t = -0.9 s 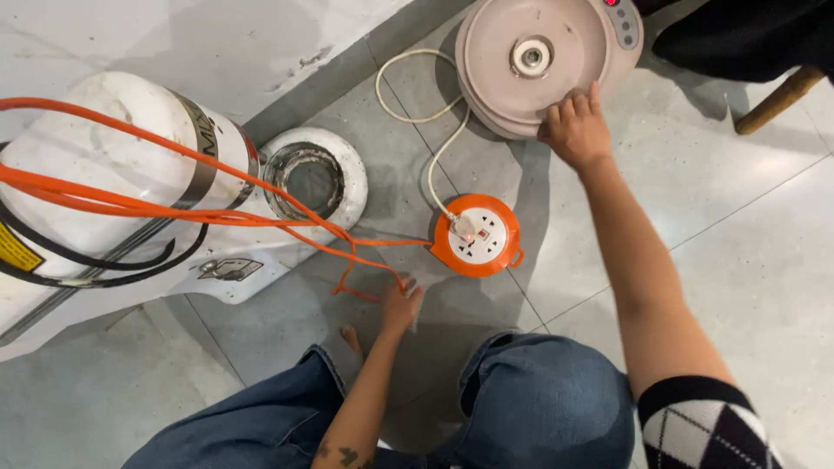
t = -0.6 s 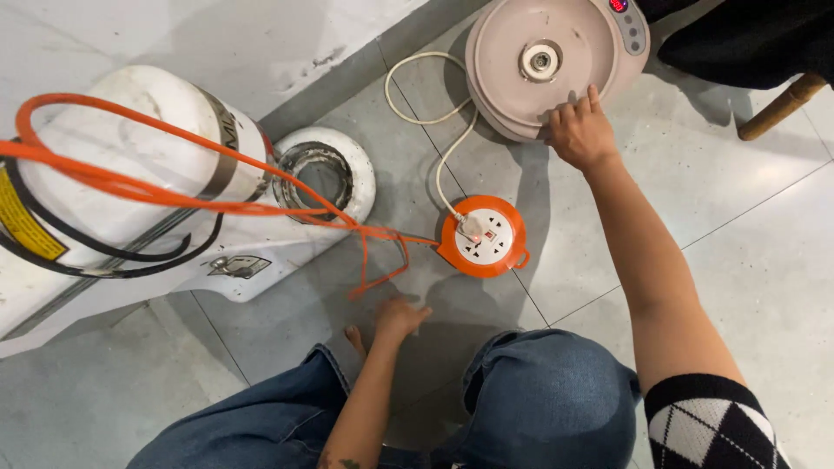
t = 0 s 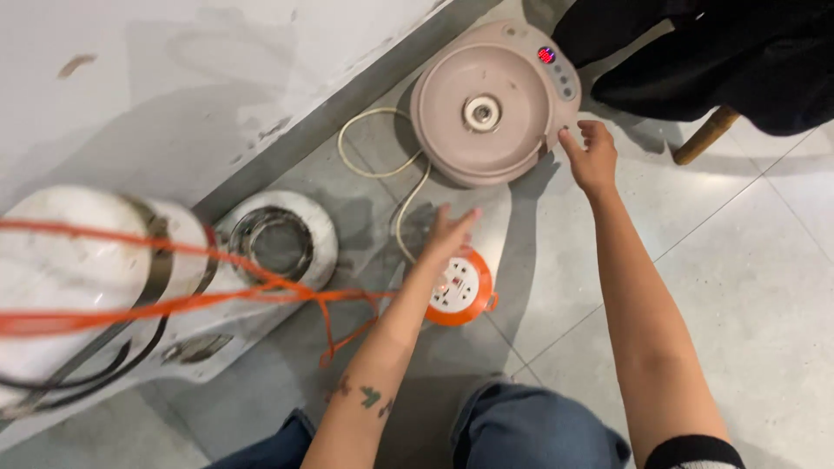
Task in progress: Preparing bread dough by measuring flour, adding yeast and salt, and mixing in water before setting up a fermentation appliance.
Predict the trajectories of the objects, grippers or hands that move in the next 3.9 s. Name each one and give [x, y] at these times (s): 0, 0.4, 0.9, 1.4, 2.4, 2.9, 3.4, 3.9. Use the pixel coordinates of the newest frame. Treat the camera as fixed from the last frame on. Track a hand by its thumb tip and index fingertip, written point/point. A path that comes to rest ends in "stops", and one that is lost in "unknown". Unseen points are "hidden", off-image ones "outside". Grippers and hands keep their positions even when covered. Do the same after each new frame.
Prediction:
pink fermentation appliance base: [493, 104] [483, 127] [479, 120] [482, 125] [495, 127] [506, 136] [506, 168] [526, 213]
left hand: [481, 217]/[456, 209] [460, 199]/[417, 190] [446, 196]/[411, 180] [449, 202]/[407, 183] [458, 209]/[414, 187] [461, 230]/[433, 206] [430, 231]/[434, 223] [451, 193]/[451, 163]
right hand: [557, 137]/[578, 124] [566, 102]/[581, 99] [566, 138]/[562, 124] [606, 124]/[562, 129] [593, 98]/[557, 105] [598, 79]/[568, 98] [620, 140]/[578, 141] [595, 276]/[563, 264]

